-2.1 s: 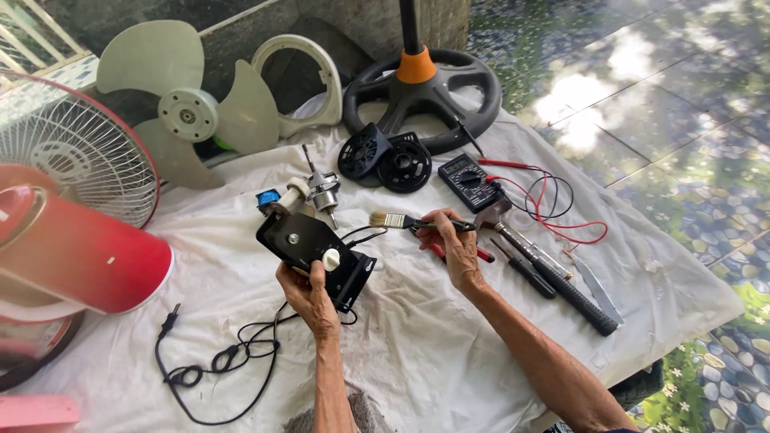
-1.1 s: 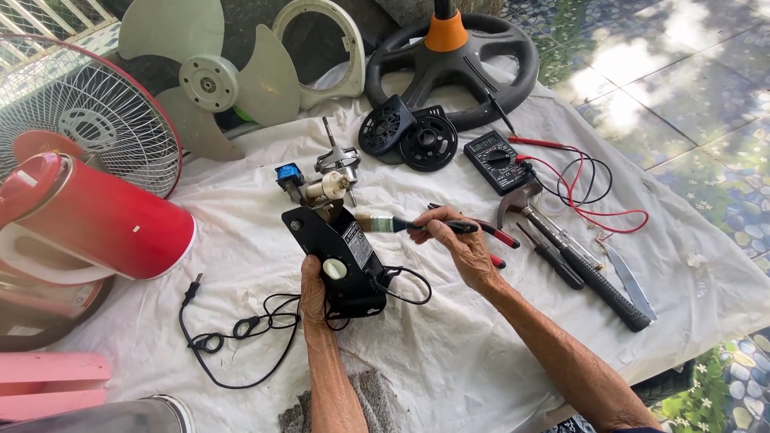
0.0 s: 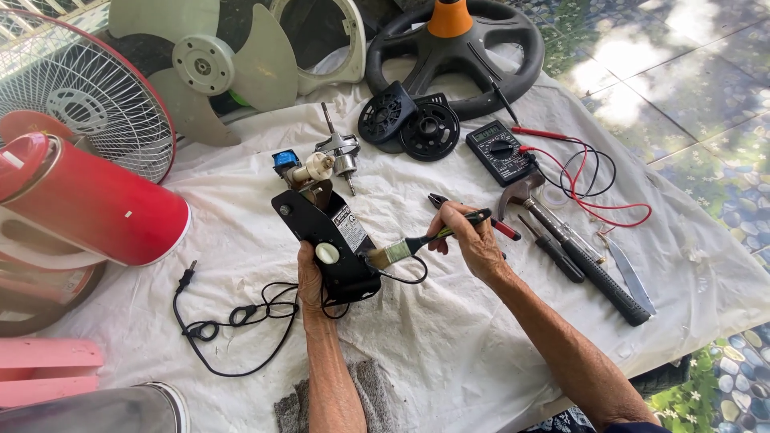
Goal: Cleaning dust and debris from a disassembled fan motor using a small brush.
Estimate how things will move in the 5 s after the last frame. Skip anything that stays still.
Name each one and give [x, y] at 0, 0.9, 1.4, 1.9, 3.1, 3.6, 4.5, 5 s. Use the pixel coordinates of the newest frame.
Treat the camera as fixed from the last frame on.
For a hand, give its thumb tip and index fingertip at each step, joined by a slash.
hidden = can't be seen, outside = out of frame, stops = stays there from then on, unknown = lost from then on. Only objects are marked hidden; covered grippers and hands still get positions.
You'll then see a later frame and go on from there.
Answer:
black fan mount with knob and power cord: [327, 243] [331, 244] [329, 246] [330, 245] [332, 245] [333, 244] [328, 222] [338, 213]
small black-handled paintbrush: [425, 241] [422, 234] [420, 244] [423, 240] [429, 235] [431, 222] [431, 203] [421, 210]
left hand: [307, 230]/[329, 233] [312, 233]/[331, 230] [312, 233]/[332, 228] [312, 233]/[333, 228] [311, 233]/[332, 227] [313, 236]/[331, 230] [315, 224]/[307, 213] [342, 222]/[319, 214]
right hand: [443, 208]/[429, 232] [437, 209]/[434, 213] [431, 228]/[431, 234] [430, 232]/[429, 238] [434, 221]/[434, 230] [436, 211]/[434, 216] [427, 218]/[424, 206] [419, 228]/[415, 218]

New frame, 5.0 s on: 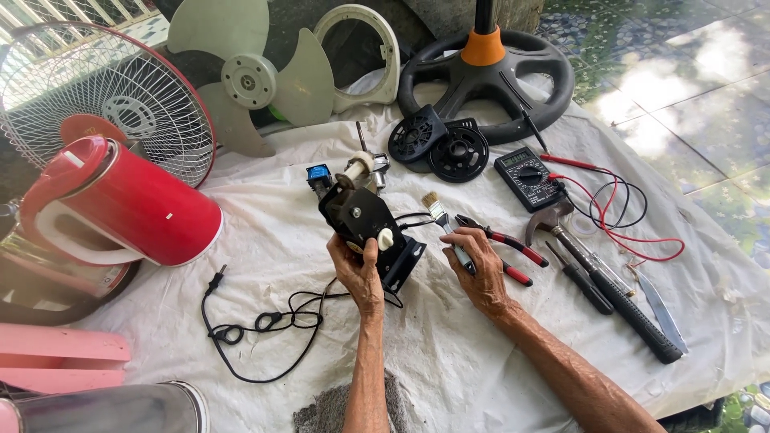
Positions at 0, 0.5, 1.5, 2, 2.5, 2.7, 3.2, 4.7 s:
black fan mount with knob and power cord: [367, 229] [395, 233] [391, 243] [397, 243] [389, 234] [391, 229] [393, 240] [400, 240]
small black-handled paintbrush: [449, 231] [446, 238] [440, 239] [444, 237] [440, 233] [442, 232] [444, 234] [469, 251]
left hand: [371, 237]/[349, 228] [411, 246]/[376, 233] [413, 277]/[398, 240] [431, 266]/[385, 224] [428, 253]/[369, 232] [429, 250]/[370, 232] [415, 273]/[373, 234] [353, 247]/[375, 251]
right hand: [446, 249]/[442, 238] [440, 252]/[435, 240] [436, 255]/[431, 243] [439, 252]/[434, 237] [438, 252]/[434, 238] [439, 252]/[436, 239] [440, 250]/[437, 239] [495, 250]/[477, 248]

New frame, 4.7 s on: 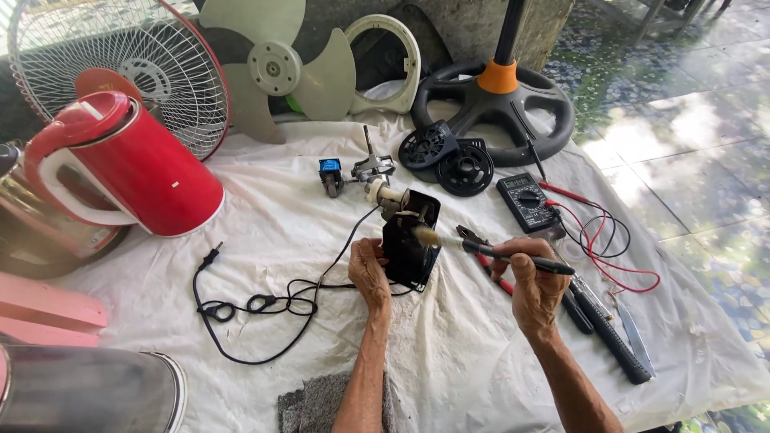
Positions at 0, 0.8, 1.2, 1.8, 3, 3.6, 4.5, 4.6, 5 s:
small black-handled paintbrush: [487, 250] [426, 275] [402, 235] [419, 275] [489, 227] [481, 258] [454, 257] [460, 258] [488, 262]
left hand: [363, 238]/[382, 246] [378, 237]/[382, 250] [378, 236]/[382, 248] [363, 236]/[384, 248] [445, 262]/[386, 230] [430, 259]/[389, 223] [423, 263]/[385, 225] [424, 263]/[385, 225] [427, 257]/[385, 223]
right hand: [514, 251]/[494, 249] [431, 290]/[424, 285] [393, 242]/[393, 239] [418, 283]/[414, 281] [494, 232]/[485, 232] [480, 265]/[472, 266] [450, 269]/[443, 261] [455, 267]/[448, 260] [500, 262]/[490, 262]

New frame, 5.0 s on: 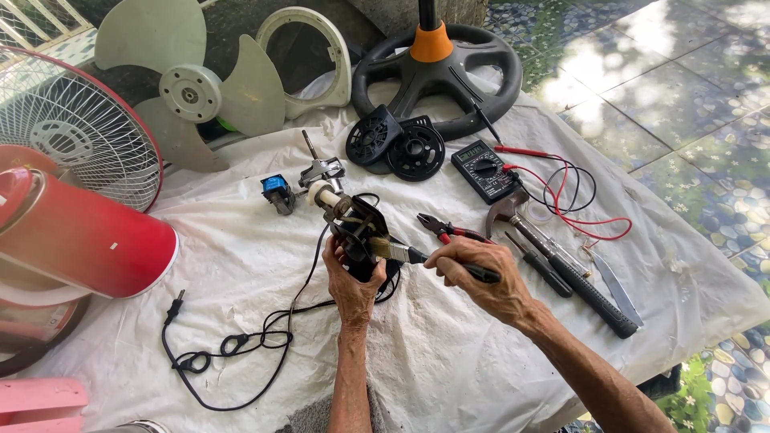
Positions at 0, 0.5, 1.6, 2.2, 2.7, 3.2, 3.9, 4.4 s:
small black-handled paintbrush: [431, 260] [443, 262] [432, 234] [433, 229] [413, 247] [418, 249] [406, 258] [405, 258]
left hand: [385, 258]/[334, 233] [384, 256]/[334, 230] [375, 270]/[341, 230] [371, 273]/[339, 232] stops
right hand: [443, 257]/[433, 259] [446, 266]/[437, 265] [459, 219]/[442, 225] [449, 218]/[433, 226] [415, 248]/[411, 249] [419, 249]/[415, 254] [409, 272]/[406, 270] [412, 273]/[405, 271]

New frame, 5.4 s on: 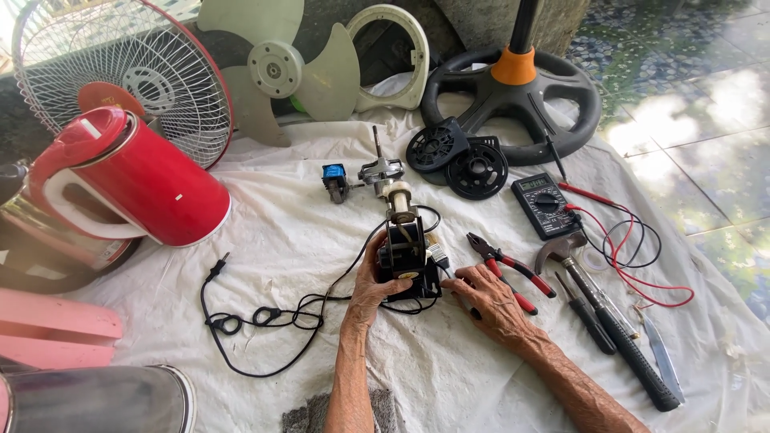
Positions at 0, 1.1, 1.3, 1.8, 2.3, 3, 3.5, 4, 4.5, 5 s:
small black-handled paintbrush: [450, 274] [469, 260] [481, 248] [466, 263] [464, 257] [490, 240] [484, 225] [464, 218] [465, 217] [475, 238]
right hand: [454, 290]/[444, 285] [473, 269]/[466, 259] [492, 245]/[475, 245] [464, 253]/[459, 261] [465, 260]/[456, 260] [505, 230]/[485, 239] [491, 216]/[474, 224] [470, 205]/[458, 216] [472, 205]/[461, 218] [477, 242]/[468, 239]

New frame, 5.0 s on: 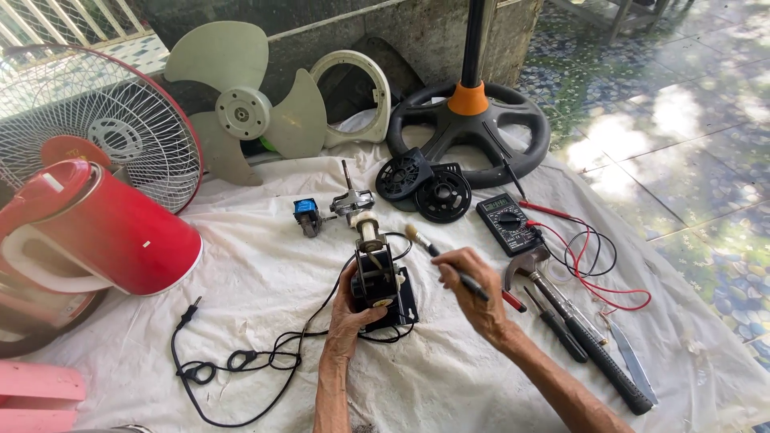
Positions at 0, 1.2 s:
small black-handled paintbrush: [444, 261] [428, 280]
right hand: [446, 265]/[438, 262] [425, 294]/[417, 281]

